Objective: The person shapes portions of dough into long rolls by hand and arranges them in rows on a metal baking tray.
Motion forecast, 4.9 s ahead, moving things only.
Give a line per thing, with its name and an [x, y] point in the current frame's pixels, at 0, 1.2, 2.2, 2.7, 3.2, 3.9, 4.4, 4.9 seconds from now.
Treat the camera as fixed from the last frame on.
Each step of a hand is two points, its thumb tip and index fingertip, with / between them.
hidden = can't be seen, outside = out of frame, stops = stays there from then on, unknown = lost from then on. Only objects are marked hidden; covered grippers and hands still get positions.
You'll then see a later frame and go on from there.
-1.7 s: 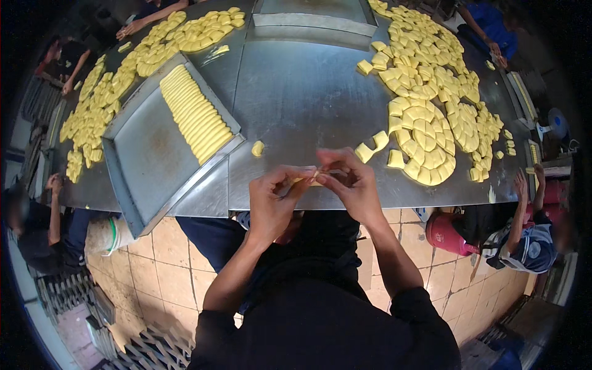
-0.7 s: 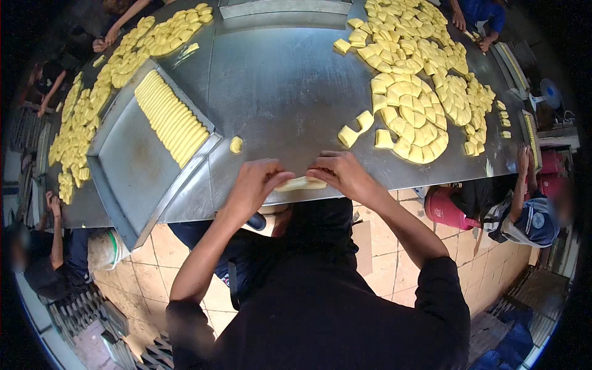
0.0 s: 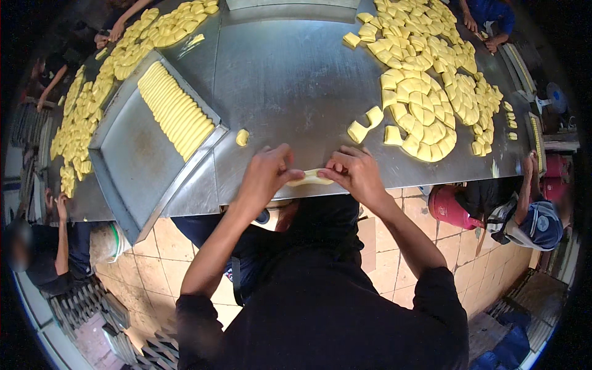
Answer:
yellow dough piece: [310, 179] [312, 177] [308, 169] [306, 166] [304, 165] [302, 142] [295, 143] [295, 143]
yellow dough piece: [357, 131] [357, 131] [357, 131] [357, 131] [357, 131] [357, 131] [310, 168] [304, 171]
left hand: [300, 176]/[288, 159] [313, 172]/[297, 159] [303, 161]/[276, 151] [291, 162]/[271, 155] [296, 171]/[296, 156] [301, 162]/[303, 137] [304, 171]/[306, 158] [302, 166]/[297, 151]
right hand: [322, 174]/[334, 168] [317, 171]/[329, 166] [313, 160]/[337, 152] [318, 160]/[340, 153] [316, 173]/[313, 160] [362, 136]/[370, 121] [322, 176]/[321, 157] [310, 179]/[305, 158]

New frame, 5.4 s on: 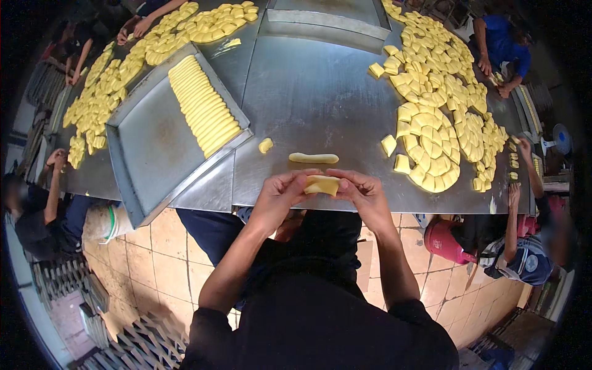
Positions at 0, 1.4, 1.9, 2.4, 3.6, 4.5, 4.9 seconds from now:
left hand: [313, 183]/[319, 175] [308, 193]/[308, 187] [312, 191]/[299, 178] [307, 189]/[292, 178] [317, 188]/[305, 174] [313, 181]/[292, 170] [306, 177]/[286, 171]
right hand: [334, 184]/[330, 175] [321, 193]/[321, 188] [324, 188]/[332, 177] [332, 194]/[341, 191] [324, 191]/[334, 188] [318, 187]/[341, 183] [319, 186]/[343, 183]

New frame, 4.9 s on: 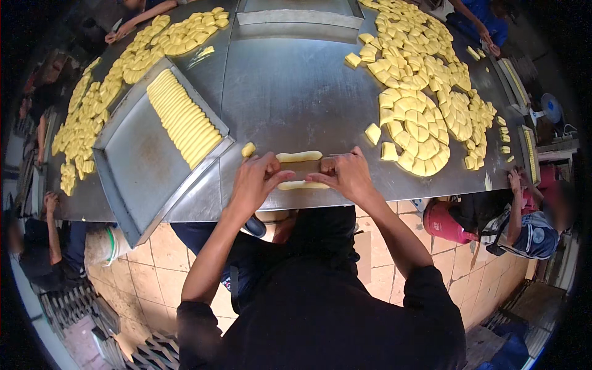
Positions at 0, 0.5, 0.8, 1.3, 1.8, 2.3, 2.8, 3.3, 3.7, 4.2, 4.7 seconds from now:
yellow dough piece: [302, 185] [303, 183] [303, 181] [297, 164] [297, 158] stops
yellow dough piece: [388, 151] [388, 151] [388, 151] [388, 151] [388, 151] [368, 156] [344, 162] [307, 175] [306, 184] stops
left hand: [293, 177]/[272, 173] [286, 175]/[269, 174] [289, 186]/[286, 175] [281, 172]/[280, 154] [274, 166]/[277, 149] [323, 179]/[318, 142] [312, 177]/[312, 156] [298, 176]/[299, 165] [298, 183]/[301, 167] [300, 183]/[301, 172] [297, 181]/[298, 178]
right hand: [307, 184]/[332, 178] [317, 175]/[340, 172] [321, 187]/[319, 178] [320, 168]/[315, 152] [320, 162]/[310, 143] [377, 139]/[382, 129] [357, 166]/[357, 158] [313, 181]/[313, 153] [318, 182]/[314, 164] [312, 182]/[307, 169] [312, 187]/[307, 177]

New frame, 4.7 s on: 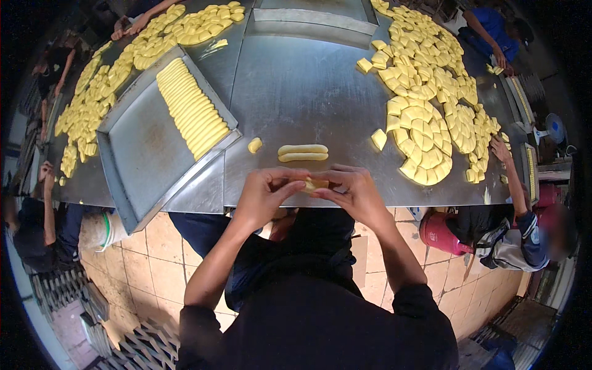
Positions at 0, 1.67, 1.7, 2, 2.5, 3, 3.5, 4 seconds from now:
left hand: [302, 180]/[303, 177] [298, 189]/[285, 176] [299, 190]/[286, 176] [298, 182]/[286, 168] [308, 183]/[295, 174] [306, 181]/[284, 171] [301, 176]/[278, 168] [292, 175]/[272, 171]
right hand: [317, 188]/[312, 177] [325, 192]/[334, 186] [325, 193]/[333, 188] [329, 173]/[346, 174] [316, 184]/[330, 181] [312, 182]/[334, 179] [313, 175]/[335, 174] [317, 176]/[339, 172]

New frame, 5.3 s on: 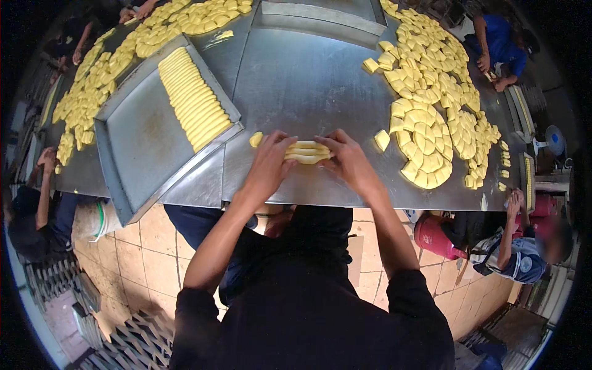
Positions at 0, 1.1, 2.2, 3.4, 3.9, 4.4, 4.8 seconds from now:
yellow dough piece: [307, 145] [184, 175] [142, 200] hidden [142, 199] stops
yellow dough piece: [307, 152] [184, 186] [144, 204] hidden [145, 202] stops
yellow dough piece: [306, 159] [217, 183] [158, 204] hidden hidden hidden hidden
yellow dough piece: [382, 140] [382, 140] [382, 140] [382, 140] [346, 159] [322, 172] [316, 172]
left hand: [289, 157]/[291, 134] [196, 189]/[196, 171] [143, 207]/[143, 200] [152, 176]/[151, 191] [279, 164]/[283, 155] [314, 173]/[319, 169] [309, 172]/[307, 159]
right hand: [322, 163]/[315, 138] [230, 158]/[217, 146] [165, 189]/[159, 184] [303, 157]/[300, 148] [345, 163]/[351, 149] [321, 179]/[324, 156] [317, 184]/[318, 163]

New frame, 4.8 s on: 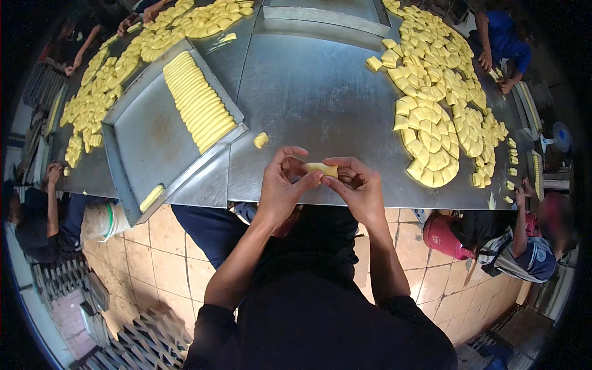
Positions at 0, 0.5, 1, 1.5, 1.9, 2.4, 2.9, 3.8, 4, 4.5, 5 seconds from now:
yellow dough piece: [322, 171] [316, 167] [313, 164] [316, 161] [316, 161] [321, 164] [313, 173] [309, 171] [322, 173] [320, 178] [319, 181]
small yellow dough scrap: [261, 140] [261, 140] [283, 148] [301, 172] [268, 160] [259, 159] [250, 159] stops
left hand: [316, 171]/[315, 158] [304, 170]/[307, 158] [283, 152]/[282, 137] [294, 170]/[297, 166] [267, 160]/[266, 155] [270, 170]/[272, 159] [306, 167]/[313, 161] [310, 172]/[313, 162] [314, 174]/[319, 165] [305, 175]/[304, 168] [309, 175]/[298, 164]
right hand: [323, 183]/[324, 162] [322, 169]/[325, 160] [311, 166]/[309, 152] [300, 176]/[300, 167] [318, 194]/[314, 186] [334, 166]/[337, 148] [323, 175]/[323, 163] [326, 174]/[323, 157] [327, 166]/[324, 154] [322, 175]/[321, 166] [318, 179]/[326, 172]

